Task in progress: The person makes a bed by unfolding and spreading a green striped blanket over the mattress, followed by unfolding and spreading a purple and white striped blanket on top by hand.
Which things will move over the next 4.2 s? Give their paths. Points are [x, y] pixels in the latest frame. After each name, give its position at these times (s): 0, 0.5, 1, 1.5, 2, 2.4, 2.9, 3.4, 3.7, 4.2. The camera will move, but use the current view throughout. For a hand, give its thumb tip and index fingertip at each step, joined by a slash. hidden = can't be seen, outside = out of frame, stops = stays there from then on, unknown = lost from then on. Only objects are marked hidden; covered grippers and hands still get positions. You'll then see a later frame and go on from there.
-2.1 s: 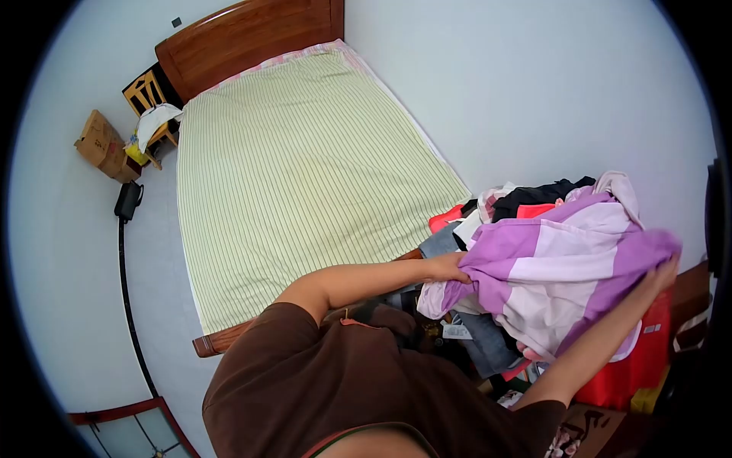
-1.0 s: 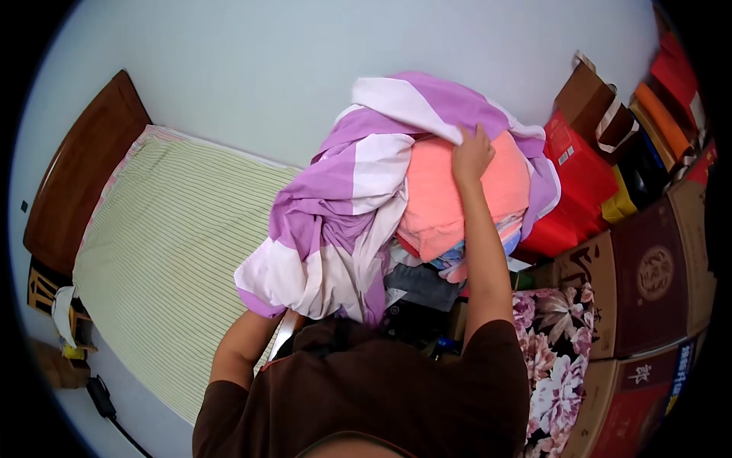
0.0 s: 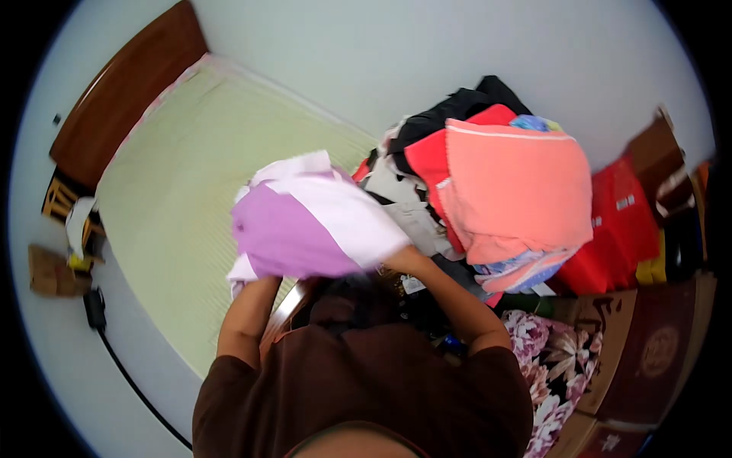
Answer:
purple and white striped blanket: [311, 223] [246, 261] [212, 258] [207, 272] [241, 278] [210, 260] [213, 260] [196, 272] [174, 308] [150, 297]
right hand: [361, 249]/[364, 212] [281, 248]/[282, 220] [239, 152]/[235, 158] [300, 156]/[301, 160] [315, 219]/[320, 217] [241, 234]/[228, 219] [244, 258]/[237, 260] [237, 279]/[230, 277] [225, 270]/[222, 270] [139, 184]/[132, 189]

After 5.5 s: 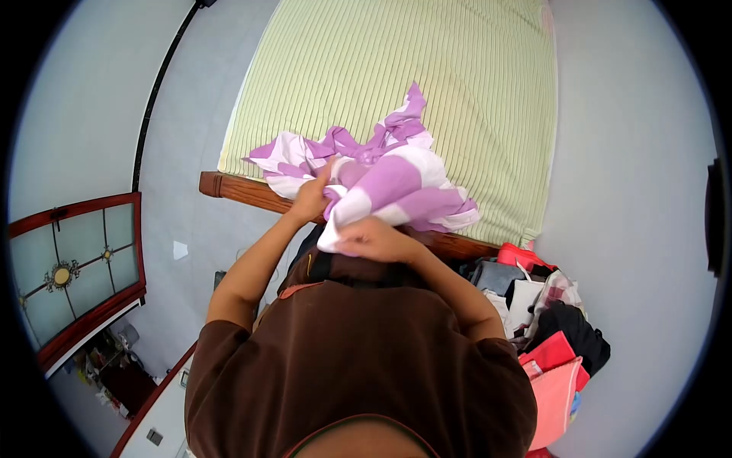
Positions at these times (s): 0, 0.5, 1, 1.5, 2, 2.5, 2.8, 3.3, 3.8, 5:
purple and white striped blanket: [377, 177] [377, 175] [380, 181] [434, 27] [404, 102] [374, 135] [371, 133] [370, 135] [399, 93] [436, 130]
left hand: [331, 196]/[333, 160] [390, 238]/[394, 239] [348, 231]/[357, 208] outside [161, 120]/[159, 109] [230, 200]/[234, 192] [237, 209]/[235, 208] [220, 196]/[227, 191] [445, 167]/[454, 166] [381, 162]/[383, 168]
right hand: [342, 245]/[346, 244] [390, 199]/[413, 173] [429, 219]/[436, 212] unknown

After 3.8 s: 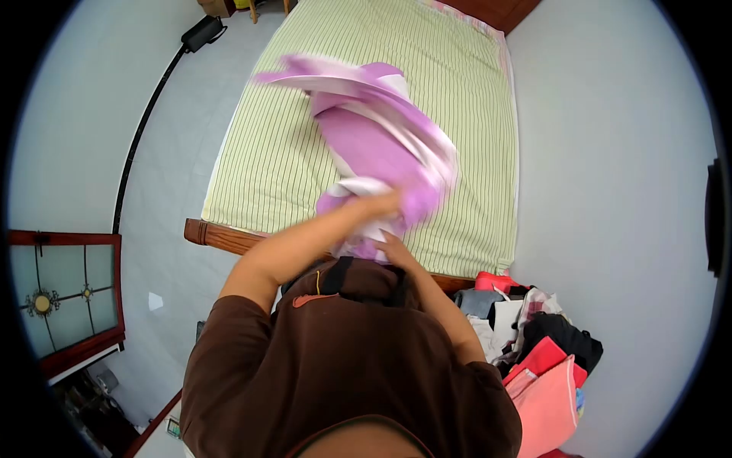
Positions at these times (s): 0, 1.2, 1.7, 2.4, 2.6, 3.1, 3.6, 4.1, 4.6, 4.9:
purple and white striped blanket: [377, 143] [409, 173] [381, 183] [353, 192] [340, 190] [382, 193] [358, 203] outside outside [435, 84]
left hand: [420, 202]/[427, 202] [364, 204]/[364, 211] [345, 121]/[373, 128] [358, 209]/[368, 205] [318, 184]/[329, 180] [252, 230]/[252, 217] [258, 311]/[252, 312] unknown
right hand: [374, 244]/[376, 229] [438, 225]/[422, 222] [409, 269]/[397, 246] [359, 238]/[356, 228] [363, 225]/[356, 219] [501, 214]/[489, 207] [444, 284]/[438, 285] [634, 20]/[628, 14] [674, 99]/[668, 94] [585, 148]/[584, 157]

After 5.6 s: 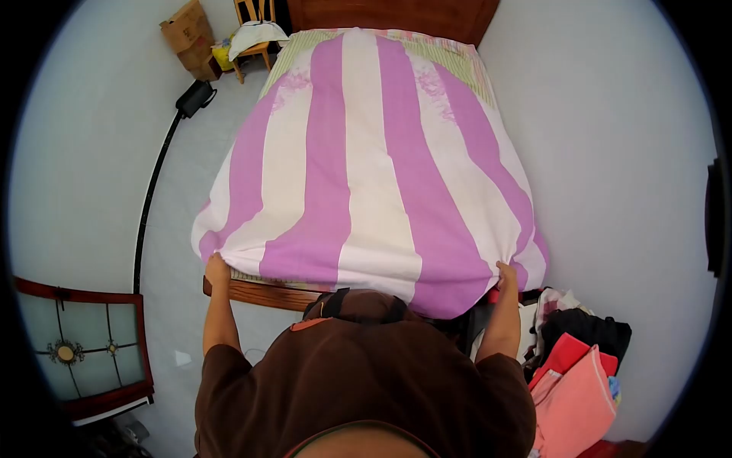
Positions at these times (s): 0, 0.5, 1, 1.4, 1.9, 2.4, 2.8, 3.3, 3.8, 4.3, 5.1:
purple and white striped blanket: [368, 172] [366, 179] [371, 177] [385, 188] [410, 191] [402, 183] [377, 190] [388, 181] [402, 163] [513, 109] [459, 173]
left hand: [222, 258]/[219, 258] [228, 264]/[235, 266] [218, 263]/[225, 256] [243, 254]/[253, 251] [259, 199]/[272, 195] [159, 196]/[173, 192] [158, 211]/[168, 209] [196, 298]/[199, 297] [256, 214]/[260, 217] [180, 64]/[188, 58] [240, 219]/[240, 219]
right hand: [496, 260]/[497, 265] [481, 269]/[478, 272] [477, 278]/[473, 277] [424, 299]/[422, 299] [339, 263]/[330, 265] [485, 234]/[477, 229] [526, 251]/[523, 247] [476, 299]/[473, 296] [498, 263]/[496, 260] [651, 181]/[650, 175] [576, 260]/[579, 259]

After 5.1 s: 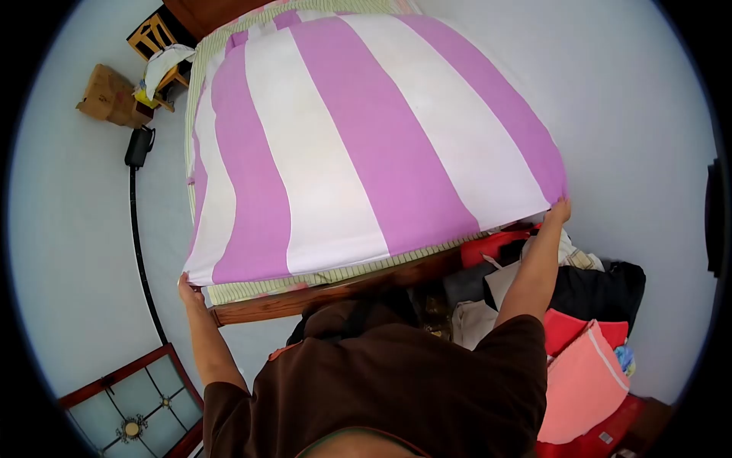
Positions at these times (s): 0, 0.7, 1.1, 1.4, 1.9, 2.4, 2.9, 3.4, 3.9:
purple and white striped blanket: [360, 143] [363, 161] [359, 174] [352, 184] [324, 184] [259, 198] [215, 213] [227, 219] [218, 203]
left hand: [183, 272]/[186, 270] [207, 280]/[208, 281] [214, 289]/[216, 289] [225, 293]/[225, 293] [244, 285]/[247, 285] [243, 283]/[246, 279] [191, 273]/[195, 265] [182, 310]/[185, 305] [192, 302]/[196, 296]
right hand: [561, 194]/[566, 192] [525, 221]/[525, 225] [504, 229]/[506, 232] [485, 228]/[489, 230] [366, 254]/[360, 248] [264, 286]/[256, 278] [247, 310]/[243, 306] [265, 311]/[264, 308] [283, 290]/[284, 291]

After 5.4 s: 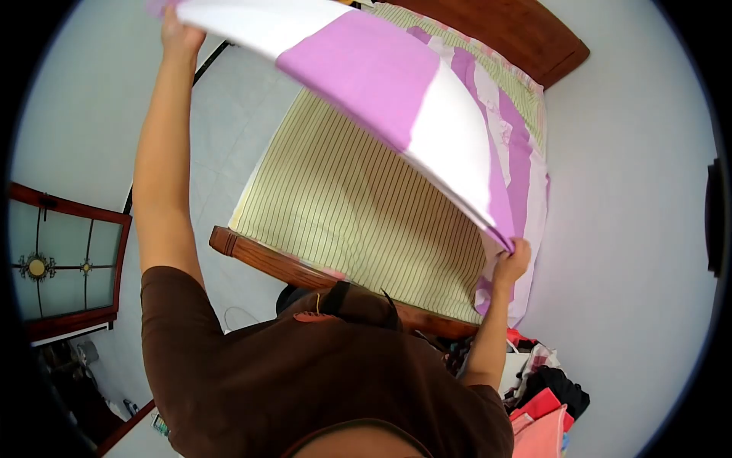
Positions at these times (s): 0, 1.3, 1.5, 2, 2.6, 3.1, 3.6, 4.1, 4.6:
purple and white striped blanket: [417, 103] [354, 199] [353, 203] [350, 211] [380, 231] [409, 243] [422, 255] [428, 264] [425, 260]
left hand: [173, 4]/outside [222, 212]/[221, 214] [222, 214]/[217, 215] [246, 221]/[239, 214] [289, 249]/[284, 249] [341, 269]/[338, 265] [363, 279]/[355, 275] [370, 284]/[361, 276] [389, 291]/[379, 286]
right hand: [511, 250]/[513, 239] [388, 285]/[380, 279] [386, 286]/[377, 280] [376, 288]/[370, 284] [370, 286]/[370, 283] [453, 304]/[456, 304] [474, 299]/[471, 302] [504, 326]/[506, 328] [501, 327]/[502, 329]

